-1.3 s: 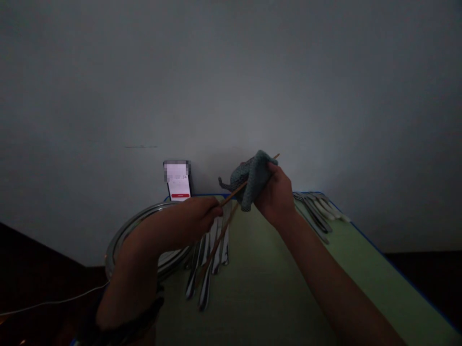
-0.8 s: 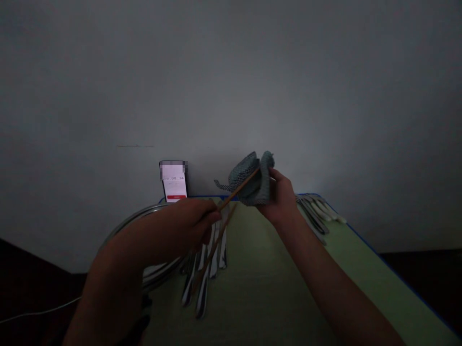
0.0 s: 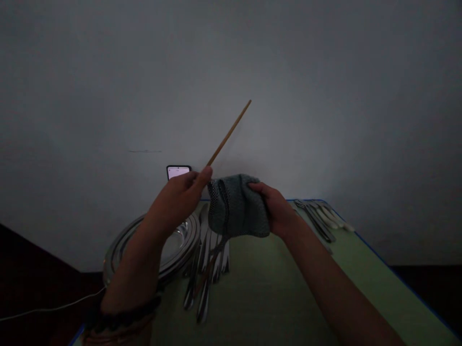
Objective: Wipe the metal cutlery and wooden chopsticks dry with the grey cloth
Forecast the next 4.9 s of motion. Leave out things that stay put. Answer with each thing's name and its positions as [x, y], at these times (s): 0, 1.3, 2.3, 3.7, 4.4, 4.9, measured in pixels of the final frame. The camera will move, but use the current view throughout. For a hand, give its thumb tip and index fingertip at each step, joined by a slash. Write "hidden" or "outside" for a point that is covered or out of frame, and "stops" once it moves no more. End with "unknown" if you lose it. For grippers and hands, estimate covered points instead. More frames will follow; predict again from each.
wooden chopstick: [222, 145] [239, 165] [254, 165] hidden hidden [240, 214]
grey cloth: [238, 206] [256, 220] [238, 219] [240, 213] [298, 219] [268, 238]
left hand: [210, 169]/[211, 186] [234, 194]/[228, 204] [243, 193]/[234, 203] [220, 211]/[214, 218] unknown
right hand: [246, 185]/[238, 190] [254, 193]/[253, 191] [250, 207]/[231, 209] [228, 210]/[228, 207] [285, 201]/[287, 210] [247, 217]/[251, 224]

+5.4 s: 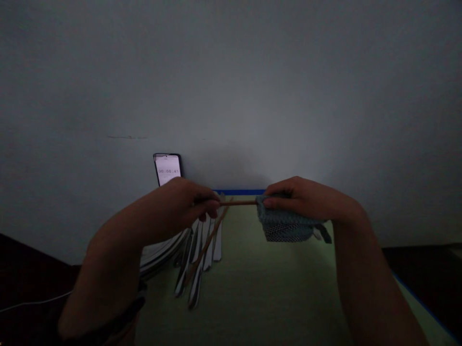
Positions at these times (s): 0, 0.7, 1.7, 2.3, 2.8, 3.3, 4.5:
wooden chopstick: [238, 204] hidden [179, 198] [172, 197] [173, 198] [176, 204] [153, 209]
grey cloth: [287, 221] [301, 217] [270, 218] [265, 225] [267, 226] [272, 172] [263, 185]
right hand: [262, 204]/[263, 212] [277, 201]/[278, 210] [253, 196]/[251, 204] [253, 205]/[252, 211] [248, 208]/[250, 214] [279, 159]/[266, 160] [270, 175]/[253, 175]

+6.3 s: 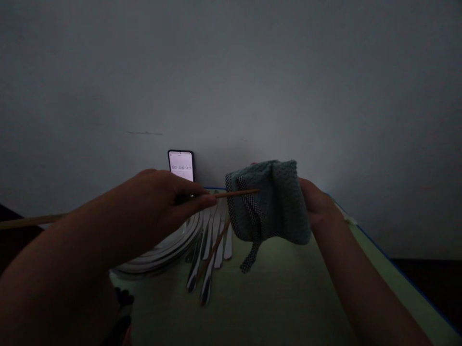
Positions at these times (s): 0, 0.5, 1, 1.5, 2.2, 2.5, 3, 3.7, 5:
wooden chopstick: [134, 208] [142, 205] [200, 205] [207, 205] [218, 206] [216, 206] [214, 203] [216, 201] [223, 199]
grey cloth: [267, 203] [257, 224] [294, 232] [283, 238] [282, 232] [291, 233] [291, 229] [283, 225] [287, 221]
left hand: [217, 203]/[211, 208] [228, 206]/[212, 215] [228, 211]/[215, 217] [248, 212]/[235, 221] [241, 208]/[227, 216] [235, 210]/[226, 217] [226, 206]/[212, 213] [226, 205]/[210, 213] [228, 202]/[218, 209]
right hand: [270, 176]/[247, 176] [246, 204]/[240, 211] [279, 219]/[281, 227] [252, 216]/[255, 222] [255, 214]/[256, 218] [264, 215]/[266, 221] [265, 210]/[268, 215] [260, 209]/[263, 213] [265, 204]/[268, 210]

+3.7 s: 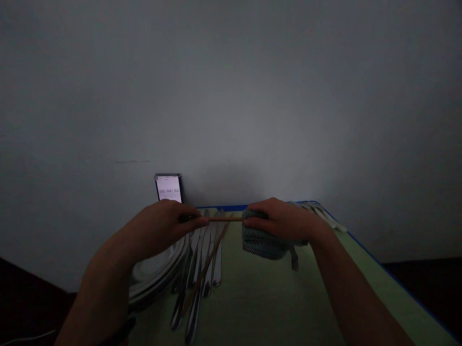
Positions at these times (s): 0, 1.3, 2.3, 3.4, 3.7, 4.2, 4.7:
wooden chopstick: [202, 220] [209, 217] [208, 209] [207, 211] [205, 211] [204, 207] [204, 207]
grey cloth: [267, 237] [271, 233] [278, 218] [264, 224] stops
left hand: [210, 222]/[197, 233] [213, 220]/[205, 228] [198, 216]/[195, 221] [208, 215]/[200, 223] [208, 215]/[202, 221] [205, 211]/[202, 208] [204, 212]/[202, 208]
right hand: [244, 223]/[249, 227] [248, 218]/[253, 224] [260, 202]/[265, 211] [244, 209]/[253, 215] [244, 210]/[251, 216] [246, 205]/[257, 215] [245, 206]/[256, 215]

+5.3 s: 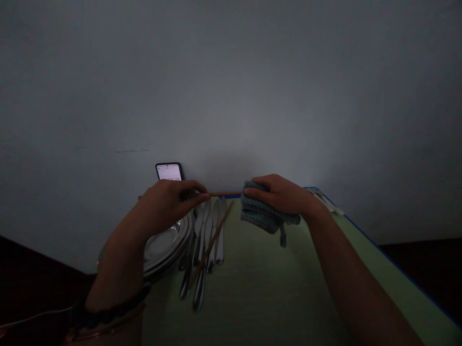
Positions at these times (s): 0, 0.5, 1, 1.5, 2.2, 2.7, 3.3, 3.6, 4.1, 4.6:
wooden chopstick: [207, 195] [204, 196] [205, 197] [205, 200] [203, 195] [200, 199] [190, 208] [190, 206] [193, 212] [187, 208]
grey cloth: [266, 210] [265, 211] [272, 208] [264, 215] [264, 199] [259, 202] [254, 211] [256, 204] [271, 225] [253, 203]
left hand: [208, 197]/[205, 196] [206, 199]/[204, 199] [200, 202]/[201, 202] [214, 203]/[212, 207] [205, 199]/[204, 201] [203, 204]/[201, 208] [223, 206]/[224, 208] [219, 203]/[222, 203] [226, 215]/[225, 221] [224, 209]/[225, 212]
right hand: [245, 192]/[254, 201] [245, 193]/[254, 202] [255, 192]/[263, 201] [241, 201]/[248, 207] [250, 182]/[257, 192] [256, 192]/[246, 193] [248, 200]/[242, 204] [253, 195]/[247, 198] [255, 216]/[253, 221] [250, 197]/[243, 205]

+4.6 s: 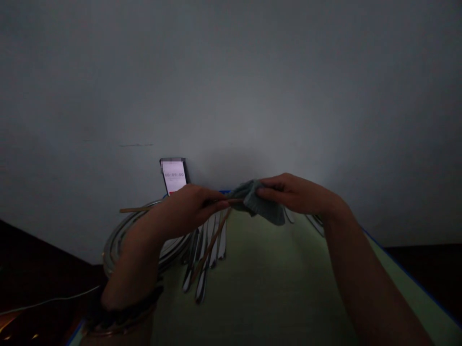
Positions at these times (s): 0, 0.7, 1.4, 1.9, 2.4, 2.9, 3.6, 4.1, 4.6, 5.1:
wooden chopstick: [191, 204] [204, 200] [219, 171] [242, 189] [286, 212] [288, 216] [250, 198] [240, 189] [233, 188] [218, 180]
grey cloth: [258, 201] [271, 196] [243, 190] [272, 208] [269, 220] [266, 222] [279, 211] [265, 205] [269, 206] [269, 196]
left hand: [229, 206]/[229, 209] [224, 196]/[230, 197] [223, 167]/[222, 168] [206, 173]/[204, 168] [235, 210]/[232, 219] [225, 207]/[223, 217] [192, 188]/[190, 199] [209, 183]/[213, 181] [217, 184]/[220, 183] [192, 179]/[194, 175]
right hand: [256, 194]/[249, 202] [263, 179]/[266, 189] [245, 172]/[239, 186] [255, 190]/[262, 202] [245, 207]/[250, 214] [242, 212]/[247, 216] [259, 202]/[263, 208] [249, 193]/[251, 197] [251, 195]/[254, 199] [256, 186]/[257, 191]

